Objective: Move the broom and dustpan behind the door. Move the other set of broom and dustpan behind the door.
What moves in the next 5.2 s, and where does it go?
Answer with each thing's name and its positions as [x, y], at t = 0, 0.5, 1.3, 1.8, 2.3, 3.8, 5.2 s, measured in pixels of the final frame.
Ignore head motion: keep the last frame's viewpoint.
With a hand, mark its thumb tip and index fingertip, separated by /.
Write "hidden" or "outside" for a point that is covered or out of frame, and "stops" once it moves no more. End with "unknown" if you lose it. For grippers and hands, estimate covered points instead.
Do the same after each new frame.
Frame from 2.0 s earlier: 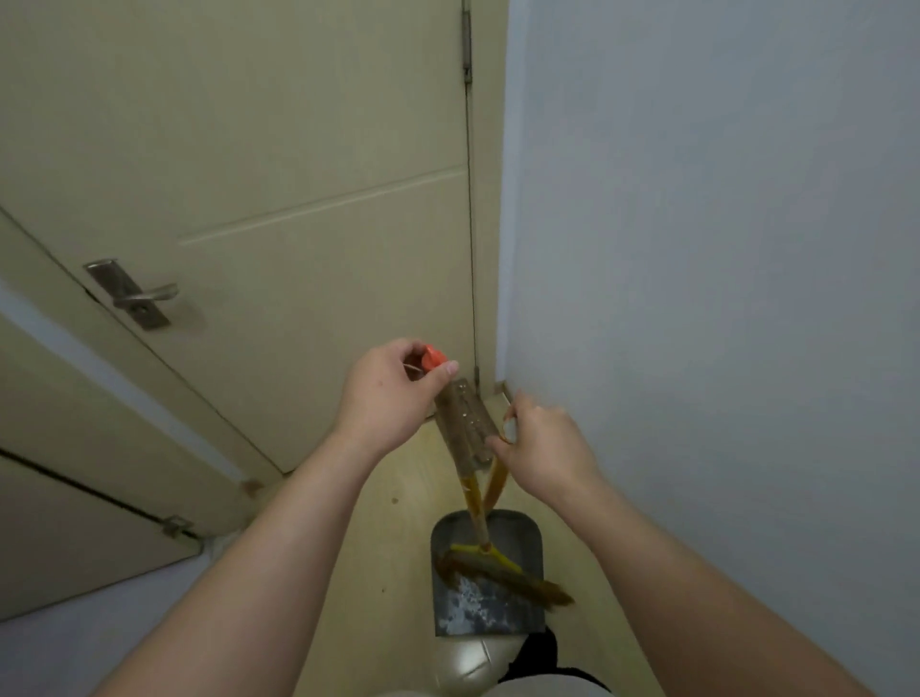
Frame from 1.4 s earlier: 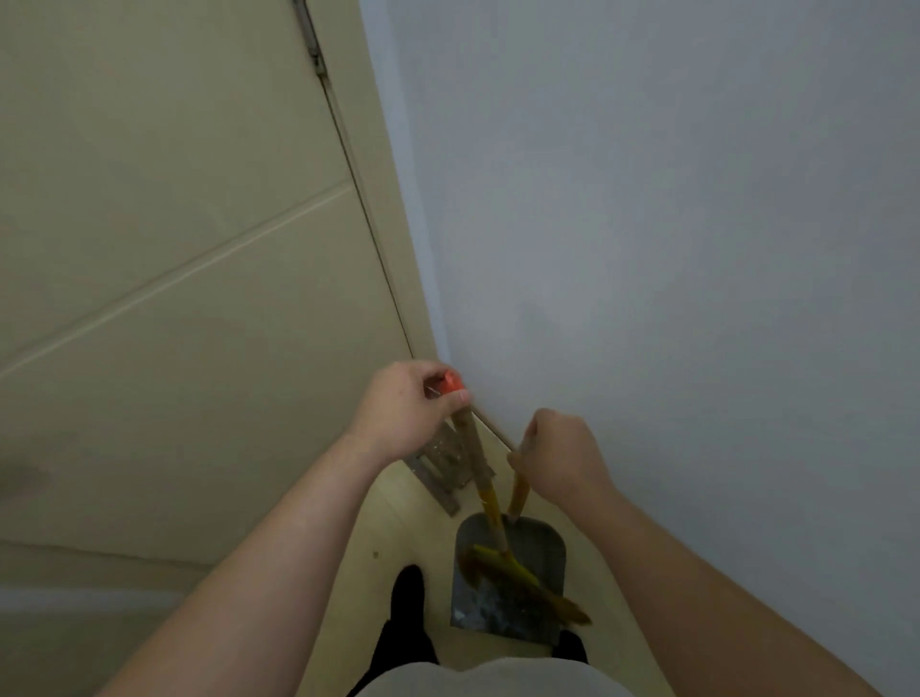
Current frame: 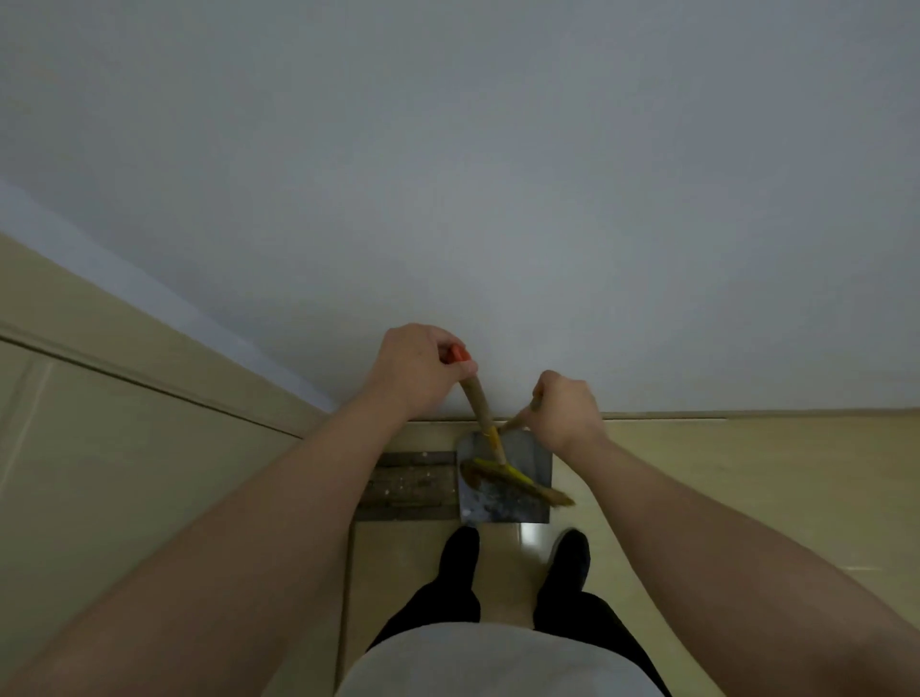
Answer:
yellow broom with red-tipped handle: [494, 441] [478, 420] [466, 428] [474, 422] [503, 440] hidden hidden
left hand: [477, 361]/[465, 352] [464, 348]/[457, 339] [467, 341]/[458, 336] [479, 306]/[458, 329] [562, 386]/[549, 377] outside unknown
right hand: [524, 412]/[538, 403] [517, 396]/[528, 388] [522, 423]/[533, 401] [523, 376]/[538, 361] [688, 383]/[699, 367] unknown

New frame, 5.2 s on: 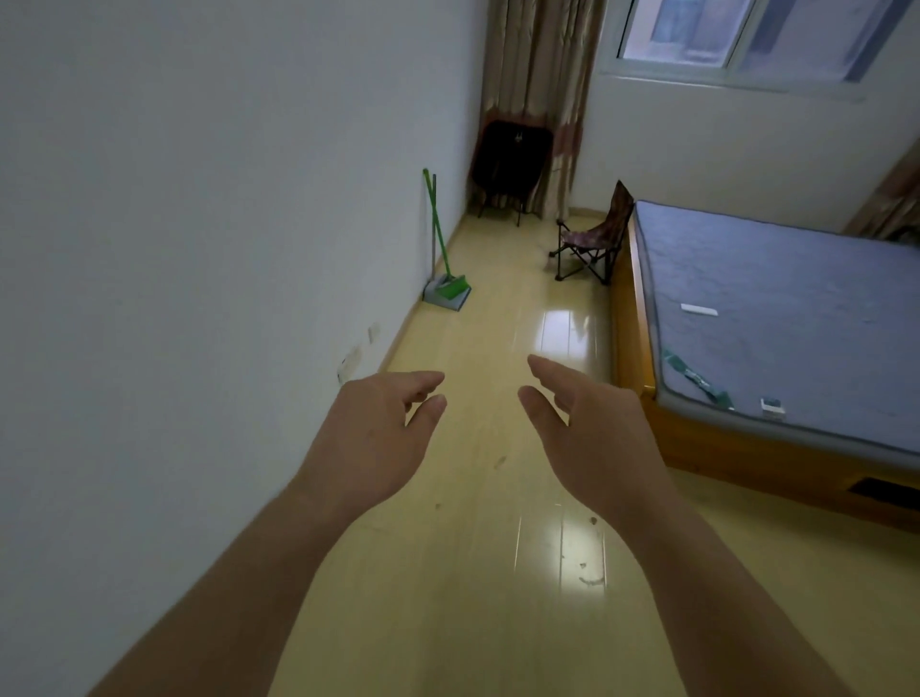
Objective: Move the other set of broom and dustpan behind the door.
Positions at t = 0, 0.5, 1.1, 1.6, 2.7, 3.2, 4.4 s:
left hand: [441, 395]/[445, 370] [522, 235]/[520, 226] [519, 163]/[515, 160] [519, 122]/[517, 120] [460, 113]/[456, 115] [446, 146]/[437, 146] [450, 176]/[446, 178]
right hand: [522, 388]/[529, 345] [575, 231]/[572, 216] [564, 154]/[560, 146] [551, 117]/[548, 111] [479, 95]/[472, 94] [463, 114]/[456, 115] [451, 152]/[446, 157]

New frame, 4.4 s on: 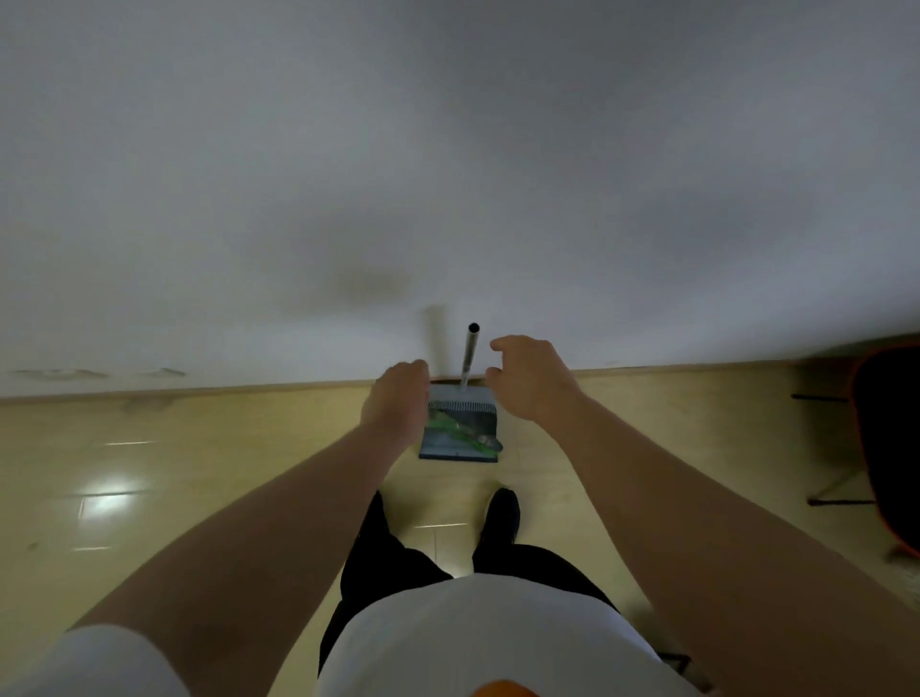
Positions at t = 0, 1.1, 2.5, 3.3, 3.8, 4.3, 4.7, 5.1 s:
green broom: [436, 418] [434, 436] [122, 696] outside outside outside outside outside
gray plastic dustpan with steel handle: [461, 412] [445, 434] [222, 588] [70, 617] outside outside outside outside
left hand: [428, 391]/[425, 380] [389, 413]/[387, 409] outside outside outside unknown
right hand: [494, 365]/[496, 348] [435, 383]/[440, 380] outside outside outside unknown

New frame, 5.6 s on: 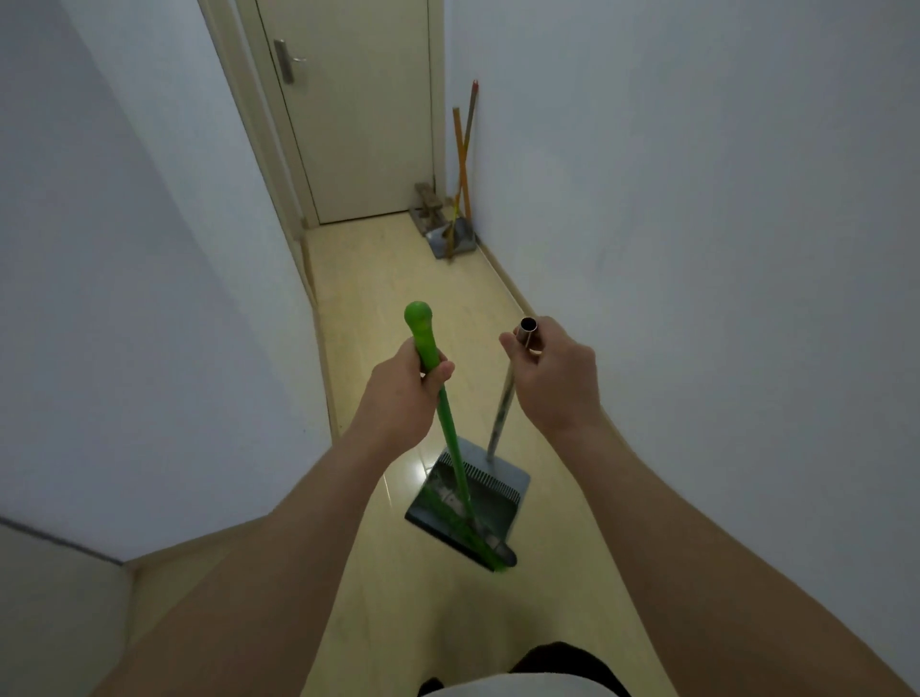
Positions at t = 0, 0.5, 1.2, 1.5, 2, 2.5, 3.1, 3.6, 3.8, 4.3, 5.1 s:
green broom: [453, 450] [434, 346] [415, 245] [410, 212] [411, 171] [410, 159] [443, 163] [466, 173] [470, 184] [476, 193] [478, 196]
gray plastic dustpan with steel handle: [474, 493] [446, 408] [439, 301] [430, 261] [415, 230] [421, 230] [444, 227] [464, 230] [469, 239] stops
left hand: [447, 357]/[442, 363] [438, 237]/[431, 240] [401, 142]/[398, 142] [407, 117]/[404, 117] [413, 82]/[409, 80] [399, 63]/[399, 63] [444, 79]/[447, 77] [469, 91]/[471, 94] [474, 103]/[476, 107] [481, 120]/[484, 123] [487, 122]/[488, 127]
right hand: [506, 334]/[517, 343] [470, 226]/[477, 235] [428, 131]/[431, 137] [426, 107]/[429, 113] [421, 75]/[423, 78] [413, 83]/[415, 87] [451, 99]/[453, 103] [471, 115]/[471, 111] [475, 123]/[474, 127] [473, 134]/[470, 135] [487, 127]/[485, 138]

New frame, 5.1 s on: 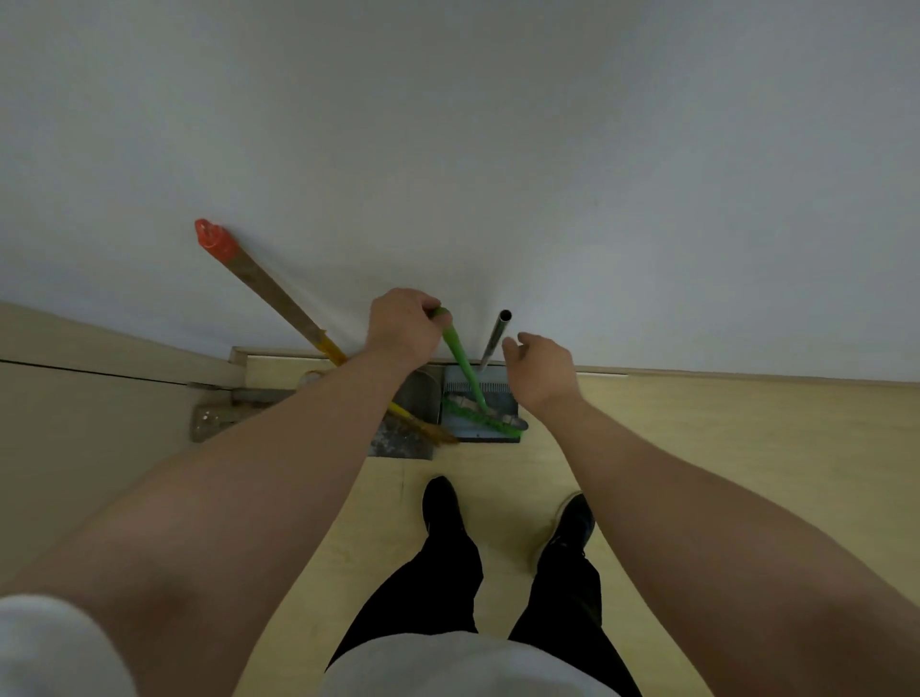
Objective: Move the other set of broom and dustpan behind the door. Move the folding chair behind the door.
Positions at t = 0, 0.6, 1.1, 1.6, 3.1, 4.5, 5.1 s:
left hand: [446, 308]/[434, 303] [450, 302]/[445, 333] [880, 243]/[872, 208] unknown
right hand: [513, 336]/[516, 352] [561, 333]/[548, 357] outside unknown

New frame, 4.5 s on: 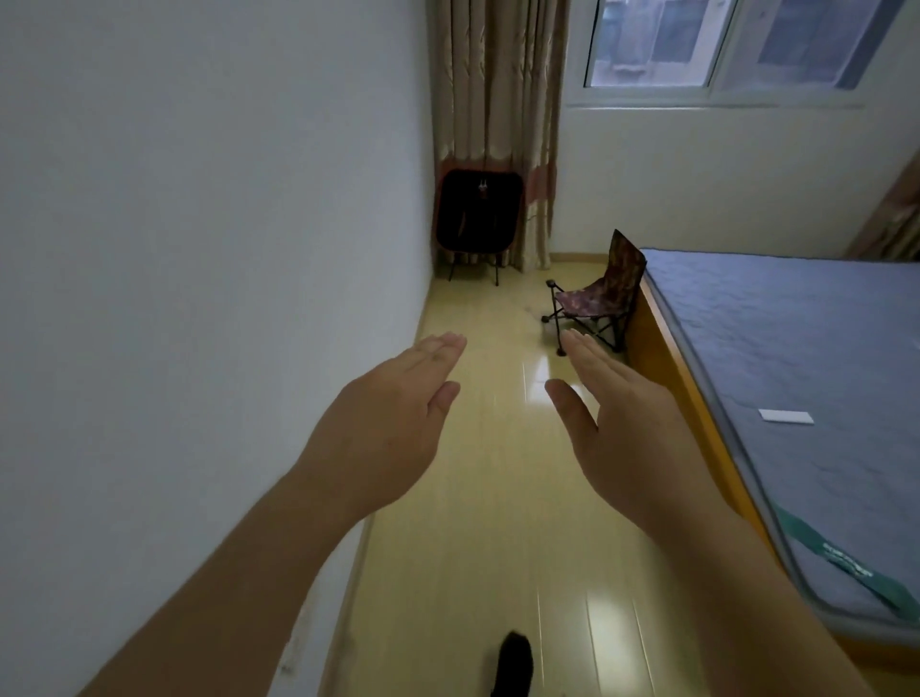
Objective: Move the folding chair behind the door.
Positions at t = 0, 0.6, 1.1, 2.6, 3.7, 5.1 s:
left hand: [450, 381]/[458, 332] [481, 186]/[482, 171] [507, 140]/[511, 130] [594, 125]/[601, 126] [652, 159]/[650, 159] [645, 195]/[642, 197]
right hand: [554, 384]/[568, 326] [532, 179]/[536, 160] [541, 141]/[547, 132] [602, 128]/[609, 135] [633, 163]/[634, 170] [608, 223]/[607, 230]

